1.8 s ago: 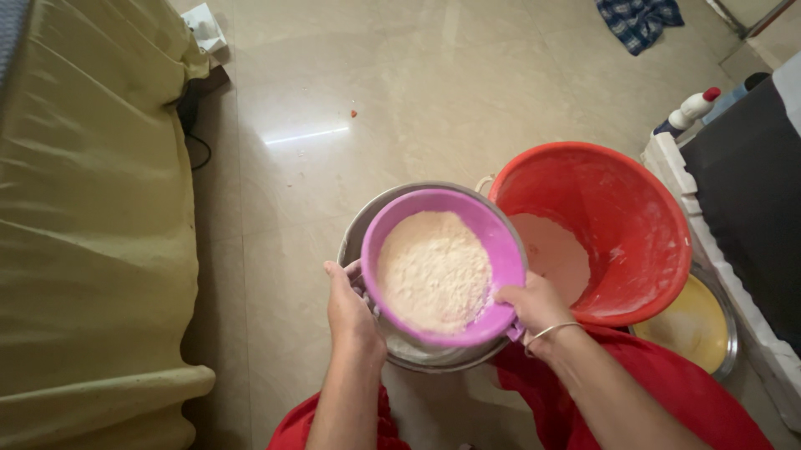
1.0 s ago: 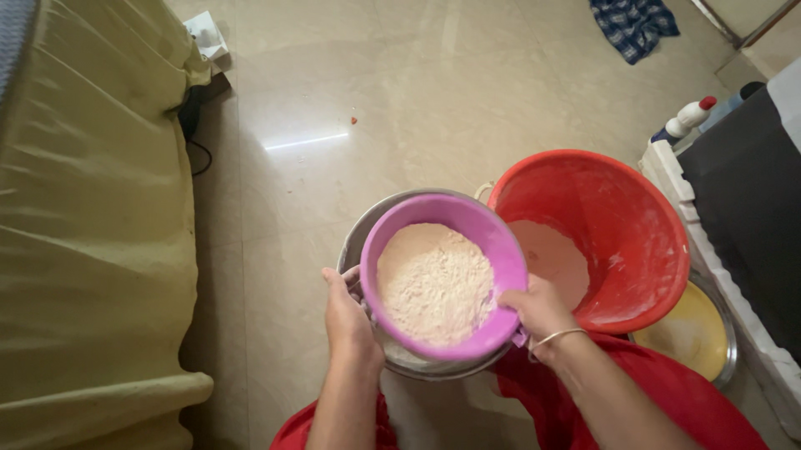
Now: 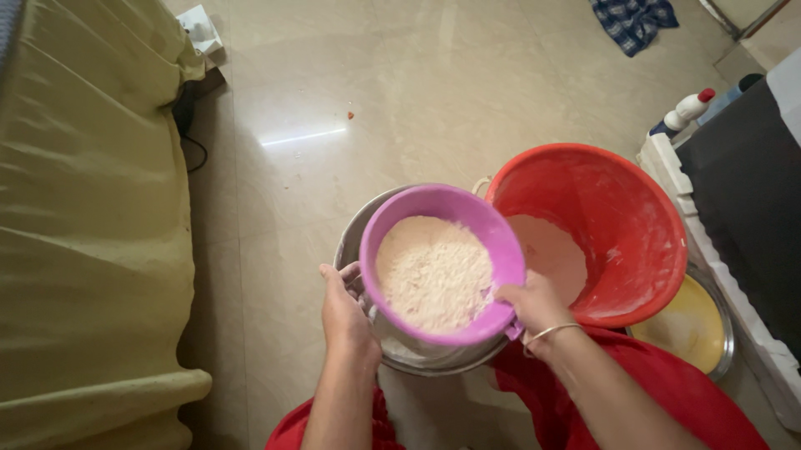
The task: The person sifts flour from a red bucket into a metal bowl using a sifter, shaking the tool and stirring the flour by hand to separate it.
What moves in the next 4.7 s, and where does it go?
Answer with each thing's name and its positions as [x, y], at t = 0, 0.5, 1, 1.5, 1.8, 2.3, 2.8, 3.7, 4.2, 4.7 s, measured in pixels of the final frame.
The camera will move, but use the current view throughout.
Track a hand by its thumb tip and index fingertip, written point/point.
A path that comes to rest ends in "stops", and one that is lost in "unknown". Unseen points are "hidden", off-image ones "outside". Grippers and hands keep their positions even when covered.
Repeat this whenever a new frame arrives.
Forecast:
pink plastic sifter: [442, 265] [442, 265] [442, 267] [444, 262] [433, 277] [437, 273] [448, 259] [438, 263] [425, 273] [443, 274]
left hand: [322, 268]/[364, 262] [321, 266]/[364, 259] [322, 270]/[364, 263] [324, 270]/[369, 262] [327, 274]/[369, 266] [334, 270]/[372, 253] [336, 271]/[352, 266] [335, 272]/[362, 269] [365, 272]/[368, 261] [364, 258]/[364, 255]
right hand: [499, 290]/[494, 277] [499, 289]/[495, 279] [494, 295]/[490, 282] [496, 295]/[490, 282] [490, 300]/[485, 285] [491, 302]/[490, 289] [490, 299]/[488, 284] [479, 305]/[474, 303] [471, 302]/[466, 300] [509, 274]/[506, 252]

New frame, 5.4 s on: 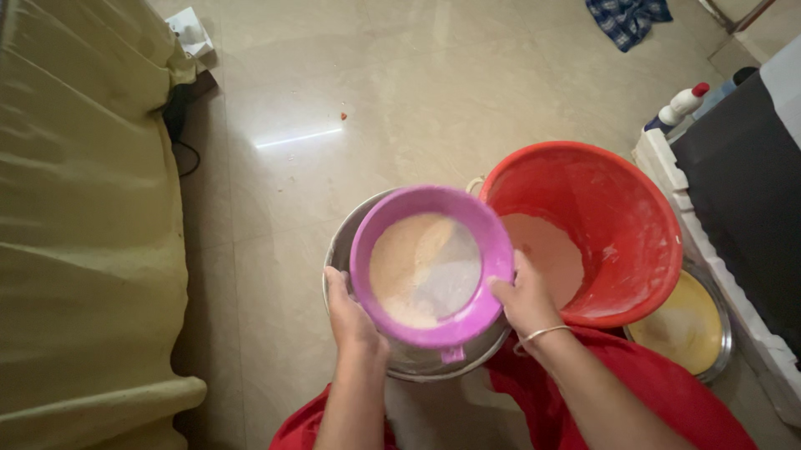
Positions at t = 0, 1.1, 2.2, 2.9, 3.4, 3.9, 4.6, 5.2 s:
pink plastic sifter: [432, 266] [427, 265] [421, 275] [419, 277] [437, 259] [429, 269] [423, 278] [422, 278]
left hand: [326, 272]/[347, 274] [322, 275]/[354, 267] [327, 270]/[355, 255] [323, 272]/[357, 257] [328, 278]/[348, 276] [329, 274]/[353, 273] [326, 274]/[361, 265] [325, 274]/[357, 272]
right hand: [490, 280]/[490, 254] [482, 286]/[483, 262] [481, 294]/[477, 269] stops

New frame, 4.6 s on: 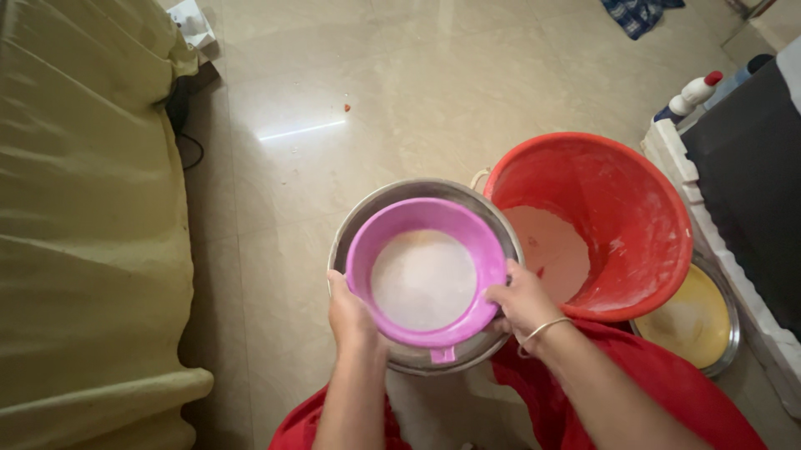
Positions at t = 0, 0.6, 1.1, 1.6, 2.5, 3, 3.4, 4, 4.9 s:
pink plastic sifter: [425, 273] [424, 272] [432, 270] [439, 277] [449, 258] [455, 272] [597, 242] [781, 318] [780, 311]
left hand: [328, 268]/[363, 259] [327, 268]/[359, 265] [327, 272]/[353, 269] [328, 277]/[350, 275] [333, 271]/[354, 272] [354, 269]/[382, 266] [422, 248]/[429, 251] [453, 260]/[451, 258] [437, 265]/[434, 264]
right hand: [490, 285]/[489, 264] [489, 286]/[485, 260] [494, 281]/[488, 258] [501, 275]/[495, 237] [507, 274]/[498, 231] [523, 256]/[507, 215] [675, 264]/[677, 227] outside [757, 291]/[752, 280]

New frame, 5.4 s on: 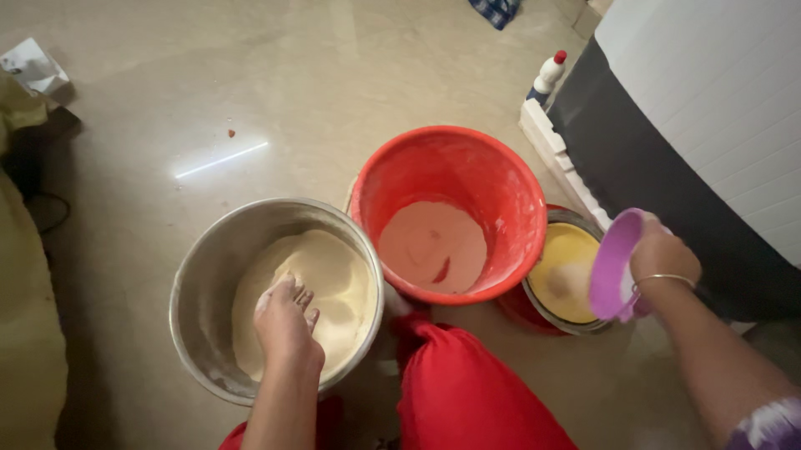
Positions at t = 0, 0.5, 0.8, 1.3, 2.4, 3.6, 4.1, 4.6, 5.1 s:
pink plastic sifter: [617, 264] [594, 191] [403, 197] [234, 257] [315, 272] [408, 188] [363, 205] [257, 216] [172, 234]
left hand: [288, 281]/[291, 277] [247, 289]/[256, 289] [244, 286]/[256, 287] [219, 288]/[243, 287] [184, 307]/[225, 302] [280, 287]/[276, 291] [261, 274]/[268, 290] [241, 272]/[266, 270] [241, 279]/[270, 268]
right hand: [645, 229]/[643, 223] [666, 212]/[701, 162] [472, 188]/[478, 133] [281, 291]/[217, 281] [358, 236]/[342, 197] [453, 206]/[466, 175] [417, 213]/[428, 174] [328, 186]/[325, 178] [276, 281]/[264, 266]

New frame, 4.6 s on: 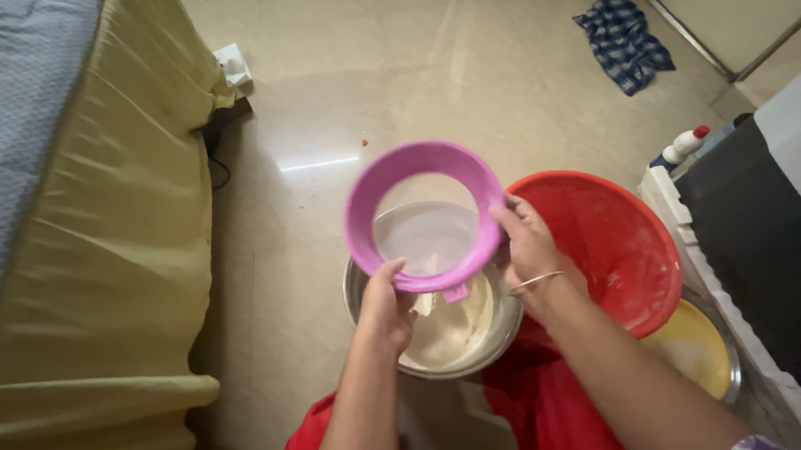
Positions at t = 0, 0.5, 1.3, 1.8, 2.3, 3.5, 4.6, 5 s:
pink plastic sifter: [425, 216] [367, 214] [364, 241] [354, 231] [298, 214] [284, 233] stops
left hand: [397, 259]/[411, 264] [406, 264]/[432, 261] [411, 269]/[441, 256] [400, 271]/[427, 263] [359, 258]/[381, 247] [350, 267]/[374, 260] [349, 267]/[371, 259] [346, 268]/[366, 259]
right hand: [498, 206]/[491, 198] [423, 275]/[410, 260] [425, 265]/[424, 263] [428, 273]/[432, 266] [415, 269]/[416, 247] [465, 336]/[444, 341] [421, 360]/[412, 359] [458, 281]/[442, 277]

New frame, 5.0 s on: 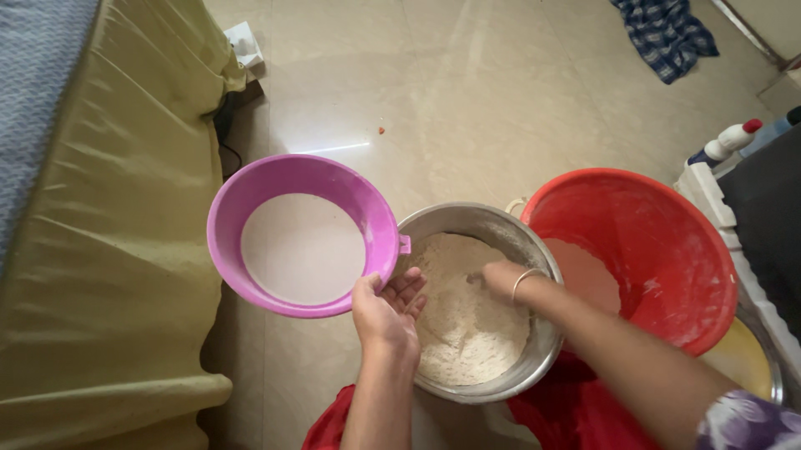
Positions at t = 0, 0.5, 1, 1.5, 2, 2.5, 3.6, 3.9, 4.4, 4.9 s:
pink plastic sifter: [303, 235] [338, 215] [364, 209] [380, 210] [371, 211] [347, 213] [273, 226] [280, 210] [302, 224] [299, 233]
large steel bowl: [466, 301] [466, 301] [464, 299] [448, 295] [443, 286] [419, 295] [454, 279] [458, 272] [458, 281] [460, 278]
left hand: [373, 275]/[393, 265] [394, 275]/[419, 269] [405, 279]/[429, 277] [414, 285]/[441, 286] [412, 284]/[436, 280] [396, 288]/[417, 282] [335, 293]/[341, 287] [341, 290]/[346, 282] [349, 291]/[358, 286] [351, 293]/[359, 285]
right hand: [486, 286]/[468, 280] [486, 309]/[479, 289] [550, 273]/[564, 262] [535, 259]/[538, 274] [520, 249]/[526, 258] [491, 248]/[499, 247] [530, 246]/[537, 259] [540, 246]/[547, 257] [533, 252]/[539, 259] [540, 253]/[549, 259]

